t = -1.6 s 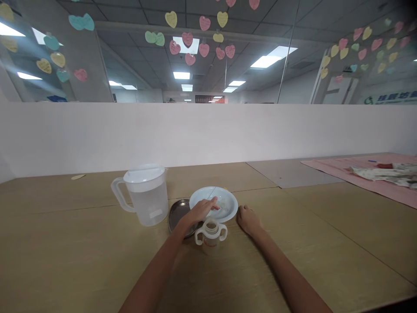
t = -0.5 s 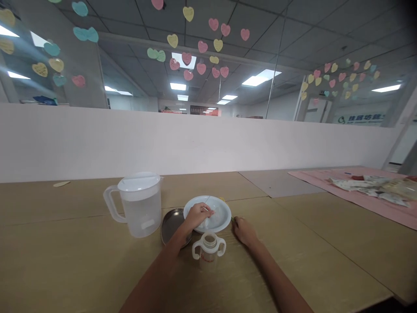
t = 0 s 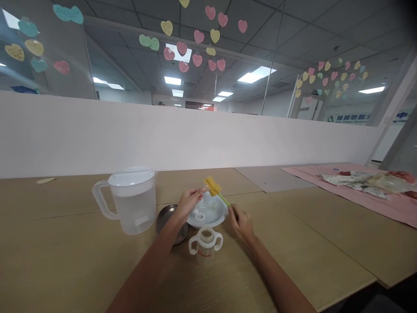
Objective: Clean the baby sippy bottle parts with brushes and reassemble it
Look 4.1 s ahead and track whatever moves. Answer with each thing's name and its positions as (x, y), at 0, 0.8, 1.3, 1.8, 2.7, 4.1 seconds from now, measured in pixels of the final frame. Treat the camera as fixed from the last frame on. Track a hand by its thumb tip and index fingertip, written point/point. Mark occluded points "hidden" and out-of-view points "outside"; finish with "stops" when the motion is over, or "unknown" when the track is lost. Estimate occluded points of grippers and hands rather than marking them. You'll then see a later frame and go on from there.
yellow sponge brush with green handle: (222, 198) (236, 193) (215, 198) (219, 206) (220, 198) (217, 205)
clear straw with white weight and disc: (201, 202) (200, 191) (197, 184) (191, 185) (167, 226) hidden
clear dome bottle cap: (212, 207) (212, 207) (212, 207) (212, 207) (212, 207) (201, 193)
left hand: (204, 190)/(206, 194) (199, 177)/(200, 184) (199, 176)/(200, 179) (193, 174)/(194, 178) (177, 205)/(178, 208) (209, 195)/(209, 188)
right hand: (233, 208)/(230, 205) (238, 211)/(238, 205) (229, 213)/(225, 207) (234, 214)/(233, 214) (234, 211)/(233, 211) (229, 214)/(229, 214)

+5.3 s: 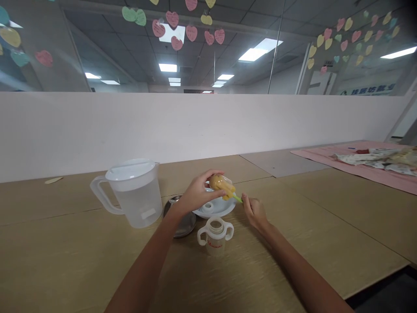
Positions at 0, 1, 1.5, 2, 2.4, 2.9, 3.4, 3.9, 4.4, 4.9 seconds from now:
yellow sponge brush with green handle: (233, 196) (232, 190) (232, 190) (232, 189) (232, 189) (233, 189) (232, 190) (236, 186) (237, 185) (234, 188)
clear dome bottle cap: (218, 183) (180, 200) stops
clear silicone nipple: hidden (215, 194) (215, 194) (215, 194) (215, 194) (215, 195) (215, 195) (210, 187) (210, 182) (212, 178)
left hand: (226, 193)/(225, 174) (178, 206)/(184, 198) (185, 204)/(186, 198) (185, 199)/(186, 192) (212, 198)/(215, 194) (215, 206)/(217, 204) (215, 207)/(219, 201) (212, 190)/(214, 185) (211, 184)/(207, 179) (211, 181)/(208, 173)
right hand: (244, 195)/(249, 211) (247, 191)/(249, 205) stops

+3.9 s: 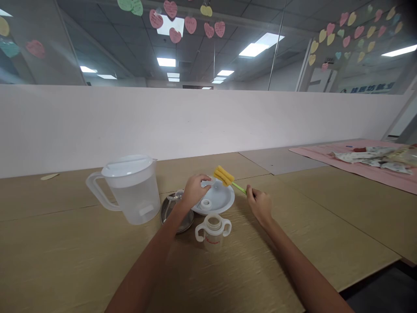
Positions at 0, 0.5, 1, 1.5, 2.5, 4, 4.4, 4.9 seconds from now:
clear silicone nipple: (208, 183) (207, 179) (210, 175) (207, 177) (205, 176) (204, 175) (173, 213) (180, 213)
left hand: (209, 186)/(211, 182) (208, 181)/(205, 176) (209, 178)/(206, 170) (211, 175)/(207, 175) (207, 174)/(206, 169) (206, 174)/(208, 169) (176, 208)/(175, 206) (180, 210)/(181, 209)

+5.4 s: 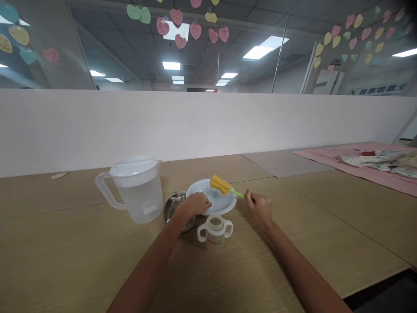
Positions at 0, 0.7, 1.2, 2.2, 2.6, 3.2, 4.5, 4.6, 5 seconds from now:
yellow sponge brush with green handle: (231, 190) (232, 190) (233, 191) (235, 194) (235, 195) (235, 194) (235, 198) (236, 197) (237, 186)
white screw collar ring: (208, 205) (207, 198) (219, 180) (216, 185) (216, 181) (218, 184) (220, 184) (217, 180) (180, 199)
left hand: (210, 203)/(206, 210) (205, 200)/(207, 199) (216, 185)/(218, 183) (216, 193)/(218, 181) (213, 191)/(220, 175) (217, 192)/(221, 177) (222, 189)/(224, 179) (219, 186)/(220, 178) (182, 200)/(178, 201)

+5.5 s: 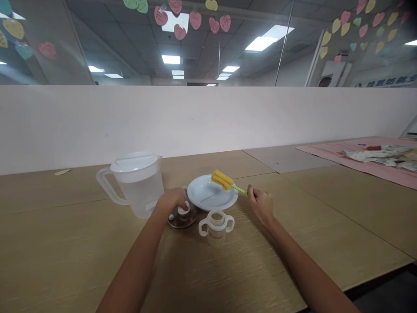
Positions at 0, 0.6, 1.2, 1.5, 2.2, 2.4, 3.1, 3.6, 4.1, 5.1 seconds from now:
yellow sponge brush with green handle: (233, 186) (237, 183) (236, 182) (238, 179) (242, 177) (245, 177) (234, 189) (232, 190) (231, 192) (225, 192)
sippy bottle with white handles: (217, 228) (217, 228) (218, 227) (226, 210) (202, 169) (201, 167) (200, 178) (200, 180) (201, 182) (204, 185)
left hand: (186, 210)/(185, 206) (220, 219)/(215, 201) (220, 239)/(223, 219) (226, 224)/(236, 197) (206, 167)/(199, 150) (210, 174)/(202, 156) (205, 185)/(214, 173) (206, 187)/(216, 176) (205, 187)/(218, 178) (209, 191)/(220, 185)
right hand: (249, 186)/(250, 201) (251, 184)/(253, 200) (251, 184)/(252, 199) (253, 183)/(251, 197) (255, 183)/(253, 197) (257, 182)/(253, 195) (249, 188)/(251, 198) (248, 189)/(250, 199) (236, 197)/(239, 196) (232, 199)/(230, 194)

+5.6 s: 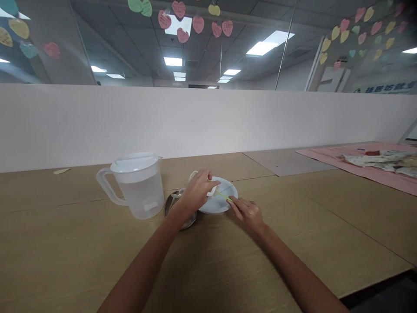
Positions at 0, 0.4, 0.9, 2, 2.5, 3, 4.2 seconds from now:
yellow sponge brush with green handle: (223, 196) (222, 196) (221, 198) (248, 173) (243, 197) (242, 198) (240, 202)
sippy bottle with white handles: (203, 186) (203, 186) (206, 189) (187, 176) (219, 188) (228, 225) (225, 228)
left hand: (208, 193)/(219, 187) (207, 192)/(219, 185) (211, 196)/(224, 190) (196, 181)/(201, 179) (228, 193)/(217, 165) (235, 237)/(237, 204) unknown
right hand: (231, 204)/(228, 200) (229, 204)/(227, 201) (229, 204)/(227, 205) (255, 186)/(257, 191) (249, 202)/(250, 207) (248, 205)/(247, 205) (229, 184)/(231, 183)

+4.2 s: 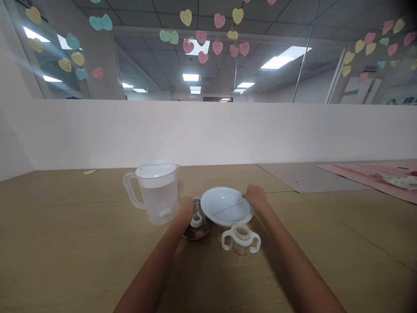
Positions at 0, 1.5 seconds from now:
thin wire straw brush: (230, 207) (257, 170)
right hand: (245, 195)/(247, 194) (254, 155)/(248, 174)

